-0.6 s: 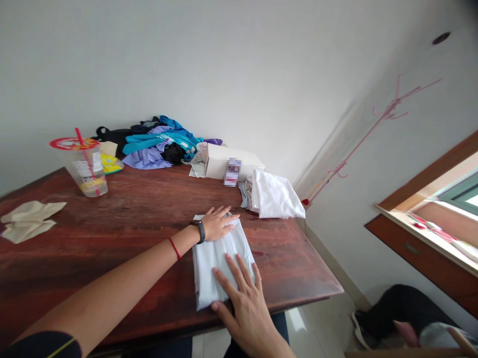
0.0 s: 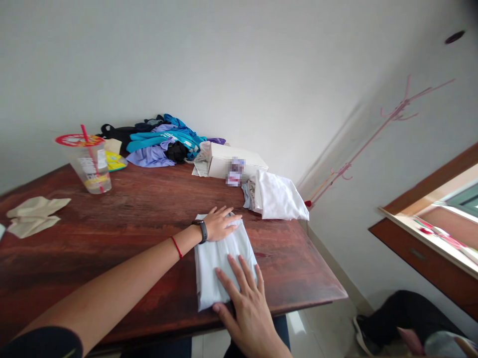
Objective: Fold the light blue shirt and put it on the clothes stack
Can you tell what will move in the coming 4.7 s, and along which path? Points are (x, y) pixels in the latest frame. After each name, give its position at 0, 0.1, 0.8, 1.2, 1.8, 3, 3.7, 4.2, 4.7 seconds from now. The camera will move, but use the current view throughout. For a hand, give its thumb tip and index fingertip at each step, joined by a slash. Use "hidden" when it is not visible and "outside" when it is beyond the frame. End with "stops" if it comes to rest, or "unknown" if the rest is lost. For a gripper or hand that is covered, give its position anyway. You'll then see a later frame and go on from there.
light blue folded shirt: (223, 261) (223, 261) (223, 261) (223, 261) (222, 258) (227, 271) (255, 285) (277, 224) (286, 196)
left hand: (236, 227)/(241, 217) (236, 227)/(241, 217) (236, 227)/(241, 217) (236, 227)/(241, 217) (231, 221)/(222, 203) (229, 242)/(241, 222) (242, 213)/(238, 214) (225, 211)/(225, 216) (226, 208)/(224, 213)

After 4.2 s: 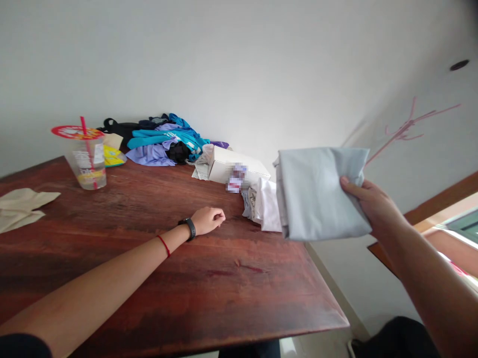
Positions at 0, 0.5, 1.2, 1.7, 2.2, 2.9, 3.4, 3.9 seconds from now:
light blue folded shirt: (277, 237) (288, 207) stops

